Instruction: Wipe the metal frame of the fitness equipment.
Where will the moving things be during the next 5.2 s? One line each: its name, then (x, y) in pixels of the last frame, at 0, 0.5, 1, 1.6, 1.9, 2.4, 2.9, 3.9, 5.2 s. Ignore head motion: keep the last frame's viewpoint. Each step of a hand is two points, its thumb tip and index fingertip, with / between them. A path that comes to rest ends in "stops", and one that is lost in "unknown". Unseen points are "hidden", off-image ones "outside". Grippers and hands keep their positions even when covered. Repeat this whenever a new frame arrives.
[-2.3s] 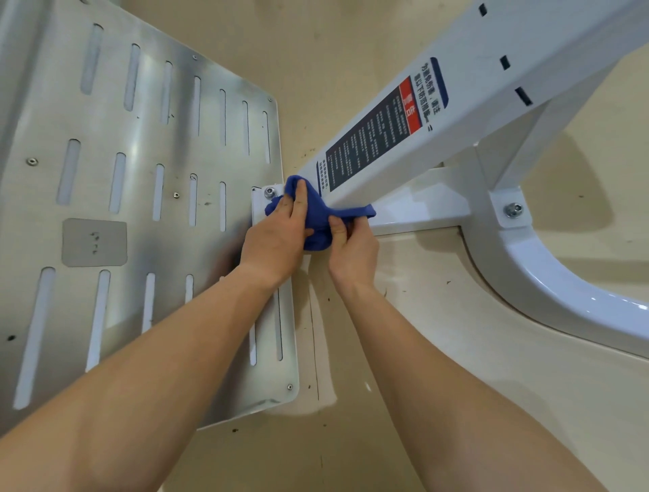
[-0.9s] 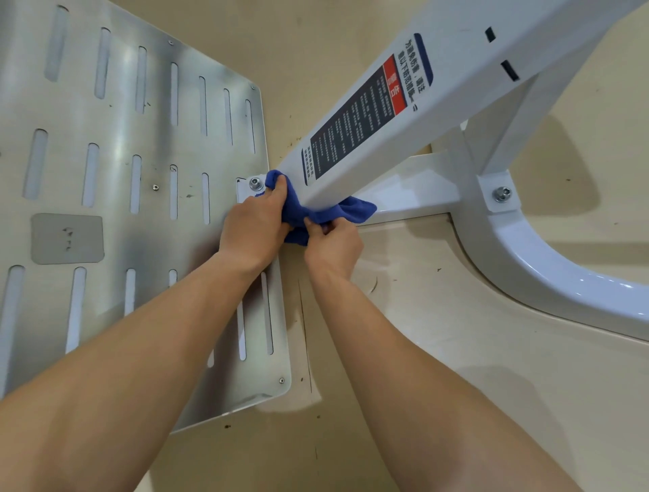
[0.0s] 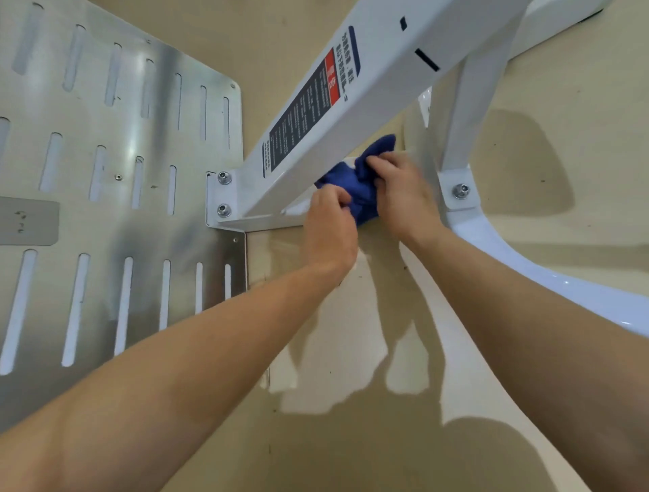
blue cleaning cloth: (357, 183) (338, 186) (349, 191) (340, 172) (339, 179) (369, 180) (355, 194) (377, 187) (260, 241)
left hand: (344, 209)/(349, 200) (334, 232)/(323, 197) (339, 237)/(340, 198) (347, 203)/(322, 176) (341, 213)/(316, 187) (354, 199)/(354, 174) (326, 227)/(343, 203) (356, 211)/(362, 190) (246, 238)/(235, 239)
right hand: (374, 172)/(363, 174) (345, 194)/(337, 163) (366, 207)/(359, 176) (350, 177)/(341, 149) (350, 196)/(341, 166) (384, 195)/(390, 166) (380, 219)/(376, 188) (415, 192)/(416, 191) (324, 269)/(319, 243)

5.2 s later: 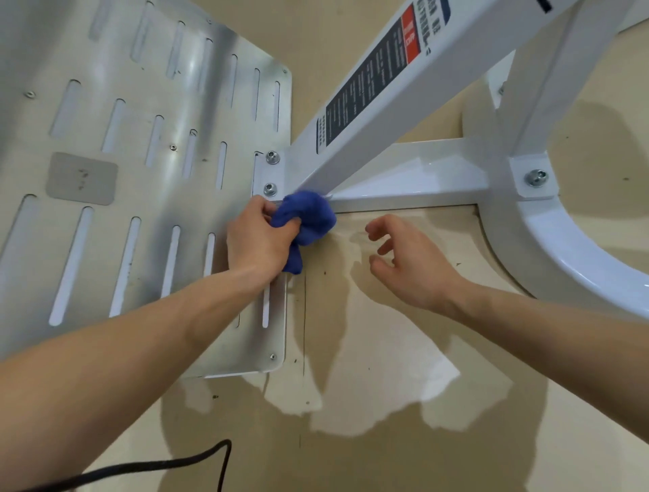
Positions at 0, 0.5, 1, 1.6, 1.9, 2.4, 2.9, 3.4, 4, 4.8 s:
blue cleaning cloth: (306, 221) (323, 219) (339, 218) (389, 211) (417, 206) (466, 228) (551, 240) (549, 264) (576, 249) (558, 254)
left hand: (292, 217)/(281, 217) (310, 211)/(304, 221) (331, 211)/(325, 222) (372, 217)/(381, 222) (409, 202)/(405, 215) (452, 227)/(470, 216) (514, 244)/(528, 193) (512, 249)/(498, 256) (542, 211)/(544, 207) (555, 253)/(511, 250)
right hand: (373, 255)/(369, 227) (372, 261)/(364, 245) (371, 240)/(360, 217) (380, 226)/(398, 197) (421, 222)/(421, 210) (480, 255)/(478, 227) (577, 250)/(601, 241) (594, 258)/(571, 243) (624, 231)/(643, 228) (598, 252)/(619, 276)

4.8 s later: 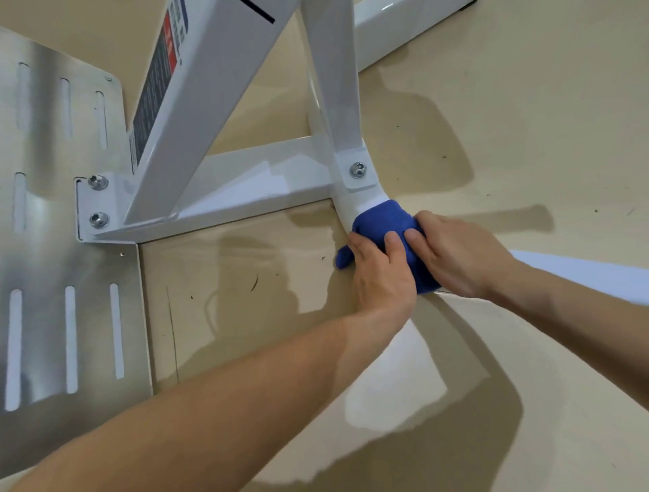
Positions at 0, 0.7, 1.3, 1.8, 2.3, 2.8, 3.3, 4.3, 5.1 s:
blue cleaning cloth: (388, 235) (386, 234) (359, 183) (362, 184) (364, 192) (399, 250) (438, 257) (504, 274) (473, 270)
left hand: (385, 235)/(360, 237) (393, 232)/(380, 240) (347, 162)/(347, 165) (346, 176)/(355, 198) (343, 180)/(350, 200) (377, 229)/(366, 239) (415, 218)/(413, 214) (526, 253)/(512, 265) (483, 243)/(462, 257)
right hand: (412, 228)/(430, 246) (402, 215)/(425, 233) (369, 150)/(368, 185) (377, 168)/(374, 195) (378, 172)/(382, 204) (426, 232)/(419, 242) (470, 287)/(468, 274) (537, 283)/(509, 296) (474, 263)/(461, 283)

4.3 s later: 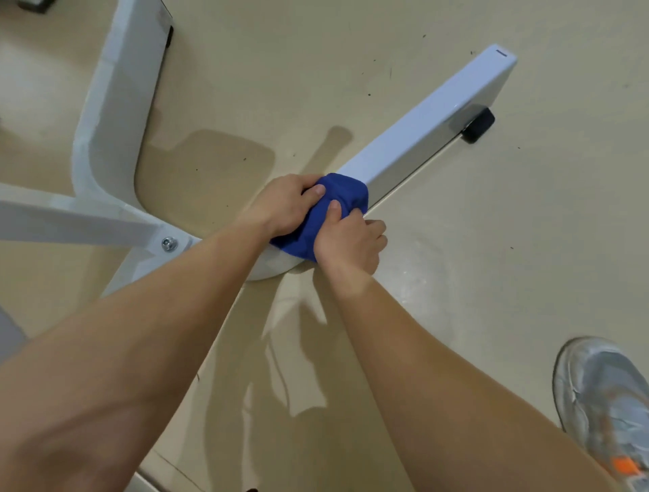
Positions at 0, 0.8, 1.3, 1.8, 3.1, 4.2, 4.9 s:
blue cleaning cloth: (323, 211) (309, 225) (356, 185) (323, 210) (484, 73) (372, 171) (466, 87)
left hand: (317, 188)/(323, 200) (292, 206)/(293, 226) (344, 167)/(349, 191) (308, 197)/(317, 209) (466, 65)/(466, 84) (351, 159)/(351, 179) (455, 74)/(448, 99)
right hand: (340, 200)/(349, 216) (298, 224)/(319, 235) (347, 174)/(370, 194) (313, 208)/(351, 220) (474, 69)/(500, 89) (361, 170)/(393, 186) (463, 81)/(490, 98)

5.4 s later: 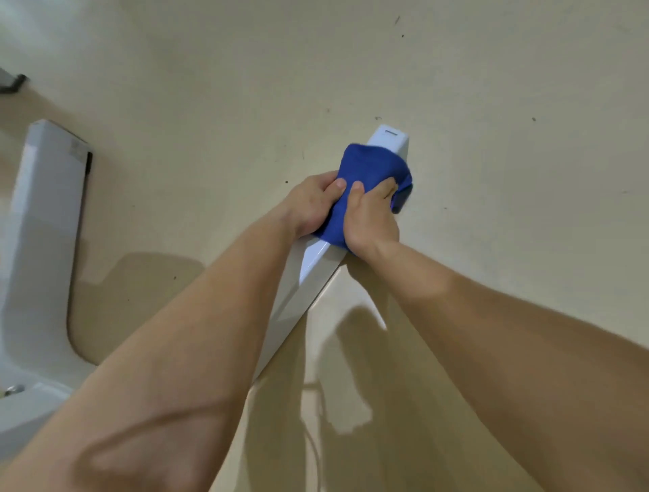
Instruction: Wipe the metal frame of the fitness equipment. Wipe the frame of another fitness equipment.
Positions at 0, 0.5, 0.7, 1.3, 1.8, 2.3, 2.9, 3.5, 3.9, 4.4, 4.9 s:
blue cleaning cloth: (362, 181) (258, 326) (224, 364) (271, 380) hidden hidden hidden hidden hidden hidden hidden
left hand: (343, 180)/(359, 185) (230, 328)/(248, 330) (191, 375)/(208, 367) (104, 370)/(171, 358) unknown
right hand: (372, 190)/(392, 190) (260, 328)/(292, 324) (226, 374)/(246, 372) (235, 305)/(251, 298) unknown

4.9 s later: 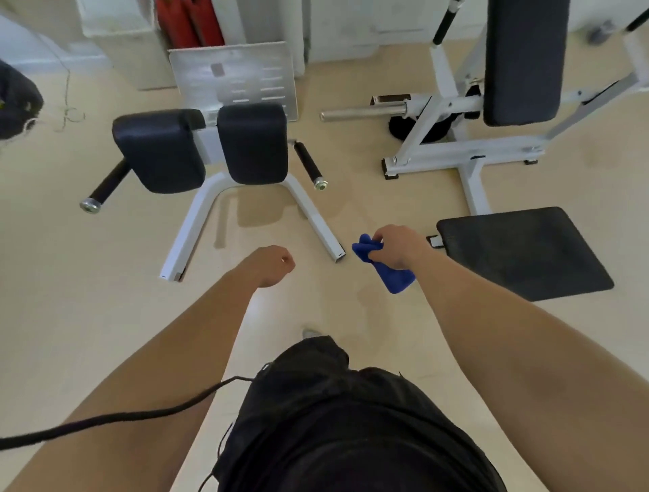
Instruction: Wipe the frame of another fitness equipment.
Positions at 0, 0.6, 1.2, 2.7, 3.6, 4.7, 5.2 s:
blue cleaning cloth: (386, 268) (395, 222) (363, 235) (329, 246) (323, 228) (335, 248) (323, 229)
left hand: (290, 261)/(291, 263) (341, 242)/(344, 243) (356, 233)/(355, 235) (315, 242)/(315, 246) (322, 230)/(320, 226) (333, 248)/(330, 241) (321, 228)/(318, 223)
right hand: (374, 255)/(379, 252) (382, 214)/(382, 216) (360, 230)/(358, 226) (333, 230)/(335, 230) (324, 227)/(320, 224) (336, 246)/(332, 239) (324, 225)/(318, 222)

